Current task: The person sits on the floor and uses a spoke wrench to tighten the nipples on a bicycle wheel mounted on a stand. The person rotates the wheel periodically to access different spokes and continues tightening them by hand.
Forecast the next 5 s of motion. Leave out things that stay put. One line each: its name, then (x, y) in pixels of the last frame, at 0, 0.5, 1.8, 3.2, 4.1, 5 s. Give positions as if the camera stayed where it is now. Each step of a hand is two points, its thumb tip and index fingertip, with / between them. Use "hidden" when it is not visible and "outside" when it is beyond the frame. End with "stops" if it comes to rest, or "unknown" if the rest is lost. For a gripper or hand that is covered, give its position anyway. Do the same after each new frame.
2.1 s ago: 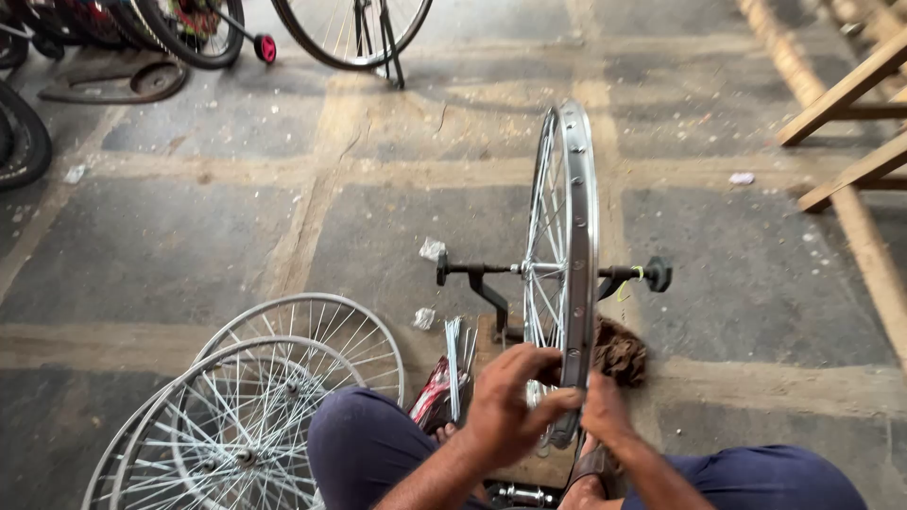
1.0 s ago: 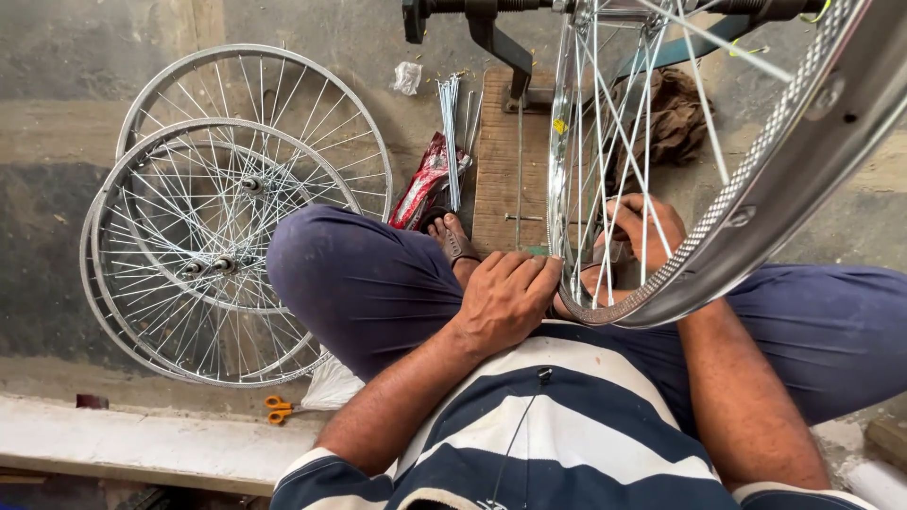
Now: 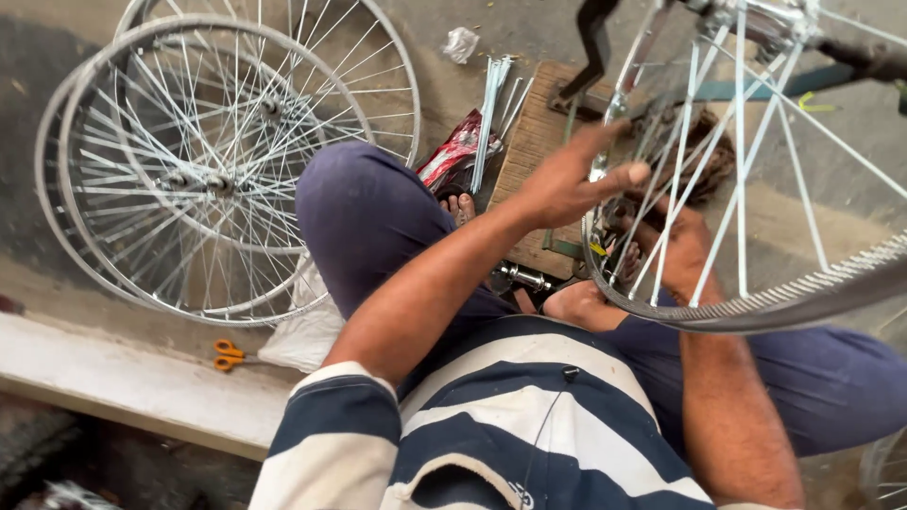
chrome spoked bicycle wheel: (744, 113) (758, 103) (757, 101) (774, 64) (777, 71) (775, 81)
small round metal spoke wrench: (618, 225) (625, 212) (621, 211) (619, 229) (622, 215) (635, 211)
left hand: (638, 172)/(624, 125) (645, 186)/(638, 142) (631, 181)/(642, 165) (620, 220)/(613, 186) (624, 213)/(635, 186) (637, 193)/(621, 133)
right hand: (627, 219)/(627, 197) (627, 214)/(621, 191) (623, 211)/(621, 189) (613, 247)/(628, 219) (625, 219)/(631, 198) (636, 206)/(634, 186)

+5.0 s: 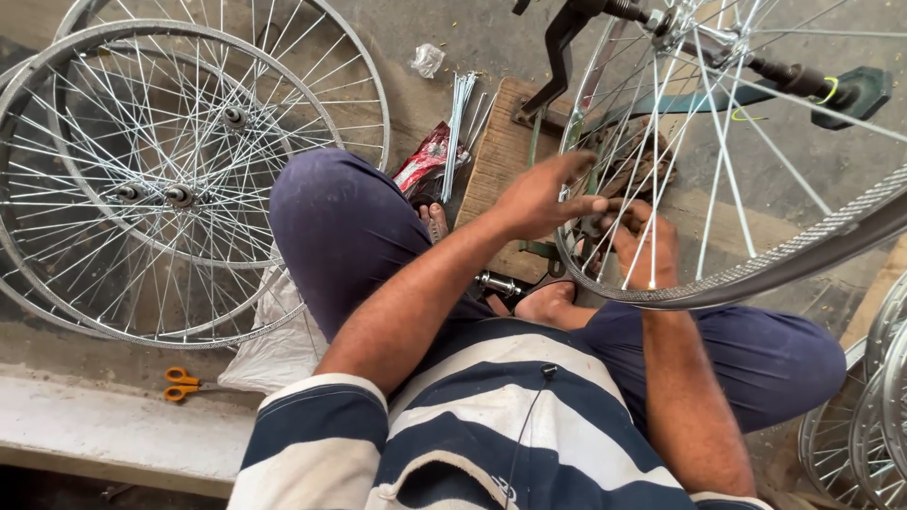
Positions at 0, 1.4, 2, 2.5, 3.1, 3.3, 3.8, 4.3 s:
chrome spoked bicycle wheel: (716, 106) (660, 55) (656, 131) (651, 160) (687, 161) (684, 150) stops
left hand: (603, 206)/(585, 151) (607, 183)/(595, 163) (546, 279)/(564, 250) (554, 290)/(566, 262) (550, 286)/(566, 264) (521, 256)/(533, 229) (507, 220)/(491, 194) (501, 215)/(496, 208)
right hand: (602, 219)/(599, 200) (575, 233)/(579, 207) (633, 231)/(634, 213) (625, 219)/(632, 206) (622, 222)/(624, 207) (622, 224)/(622, 209) (621, 215)/(628, 204) (619, 217)/(622, 204)

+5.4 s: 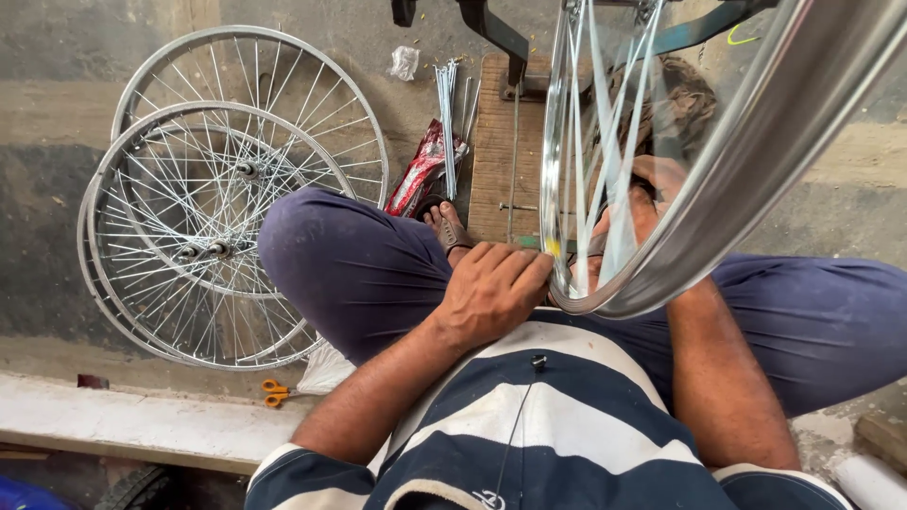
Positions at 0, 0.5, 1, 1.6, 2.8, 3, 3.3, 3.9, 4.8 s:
left hand: (540, 279)/(544, 255) (545, 279)/(550, 256) (547, 279)/(550, 255) (548, 275)/(551, 254) (519, 205)/(532, 201) (520, 202)/(534, 195) (520, 207)/(534, 191) (533, 267)/(542, 240) (551, 282)/(548, 260)
right hand: (627, 191)/(628, 166) (640, 220)/(633, 180) (628, 188)/(635, 168) (633, 184)/(635, 165) (624, 183)/(631, 166) (632, 188)/(630, 174) (630, 177)/(630, 165) stops

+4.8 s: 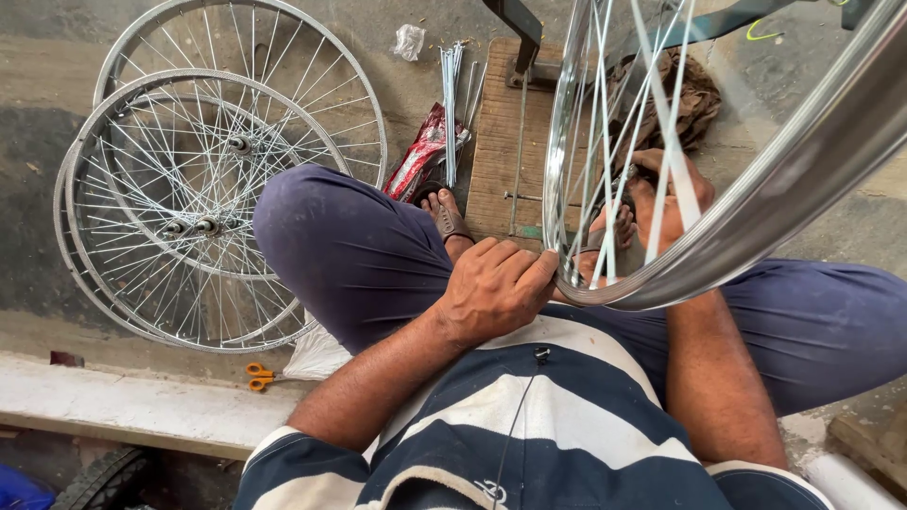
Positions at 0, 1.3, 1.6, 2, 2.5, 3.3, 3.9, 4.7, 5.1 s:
chrome spoked bicycle wheel: (687, 106) (702, 44) (705, 50) (713, 46) (723, 34) (724, 31) (735, 26) outside (729, 24)
small round metal spoke wrench: (628, 173) (587, 193) (585, 196) (593, 191) (589, 191) (605, 183) (596, 186) hidden hidden
left hand: (552, 276)/(551, 253) (600, 157)/(580, 104) (598, 161)/(580, 109) (600, 166)/(583, 112) (605, 169)/(585, 115) (600, 153)/(608, 134) (599, 166)/(604, 147) (568, 187)/(573, 129) (605, 171)/(590, 100)
right hand: (633, 173)/(644, 152) (568, 199)/(575, 175) (573, 192)/(581, 149) (590, 196)/(589, 180) (582, 198)/(587, 178) (611, 188)/(617, 154) (588, 200)/(599, 174) (597, 190)/(601, 160) (622, 180)/(623, 155)

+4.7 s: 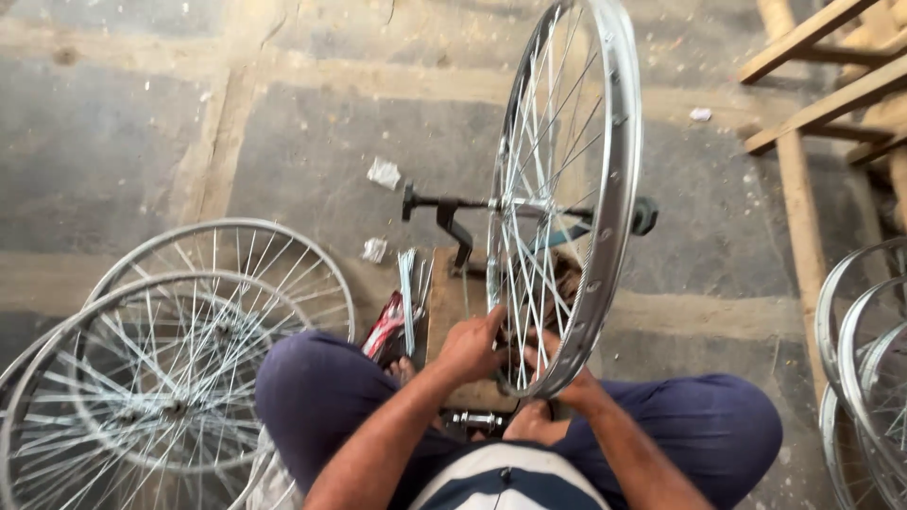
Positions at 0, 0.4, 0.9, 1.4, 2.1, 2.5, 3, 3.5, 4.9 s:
chrome spoked bicycle wheel: (563, 203) (581, 253) (574, 264) (573, 266) (575, 258) (565, 262) (579, 276) (592, 290) (564, 269)
small round metal spoke wrench: hidden hidden (520, 355) (518, 359) (521, 356) (523, 377) (523, 369) (529, 352) (515, 352)
left hand: (506, 353)/(504, 312) (531, 333)/(513, 291) (529, 333)/(512, 292) (527, 332)/(513, 293) (529, 334)/(517, 298) (530, 332)/(517, 309) (536, 336)/(528, 306) (529, 332)/(508, 291) (524, 334)/(513, 293)
right hand: (527, 354)/(526, 334) (543, 344)/(540, 328) (522, 347)/(515, 341) (509, 354)/(505, 342) (500, 357)/(505, 347) (516, 376)/(506, 350) (520, 337)/(516, 328) (525, 349)/(518, 332) (499, 367)/(499, 347)

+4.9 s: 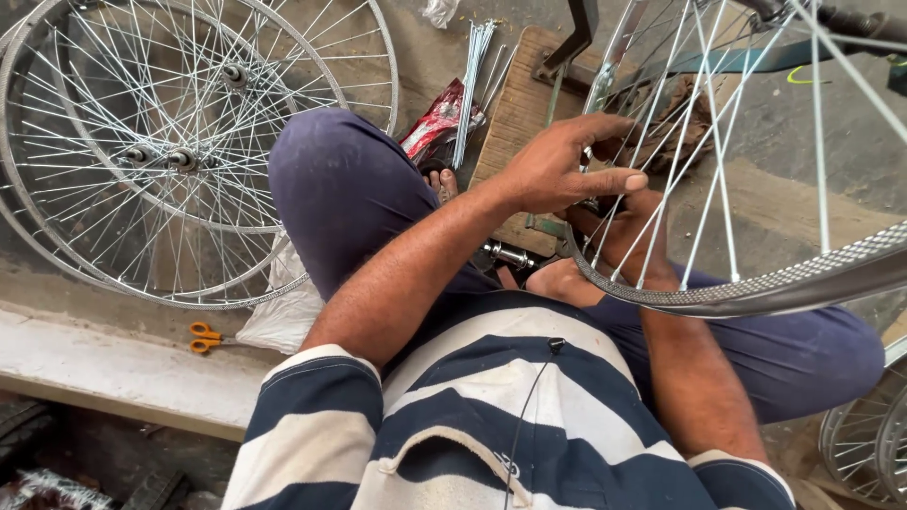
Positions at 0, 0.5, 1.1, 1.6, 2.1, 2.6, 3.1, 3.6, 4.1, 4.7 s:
chrome spoked bicycle wheel: (737, 106) (734, 108) (747, 133) (746, 138) (735, 116) (738, 100) (745, 97) (764, 23) (730, 26) (736, 24)
small round metal spoke wrench: (601, 207) (595, 242) (599, 211) (604, 214) (604, 211) (633, 200) (601, 206) hidden hidden hidden
left hand: (634, 191)/(627, 126) (645, 192)/(641, 156) (624, 178)/(610, 109) (628, 184)/(612, 110) (626, 185)/(613, 109) (625, 182)/(610, 114) (625, 161)/(614, 124) (595, 178)/(597, 147) (596, 179)/(592, 150) (603, 183)/(598, 154)
right hand: (574, 221)/(581, 196) (613, 250)/(590, 219) (611, 210)/(609, 177) (611, 202)/(608, 174) (576, 212)/(591, 176) (622, 198)/(634, 167) (586, 205)/(601, 177) (565, 208)/(569, 180) (590, 212)/(576, 173) (595, 223)/(579, 173)

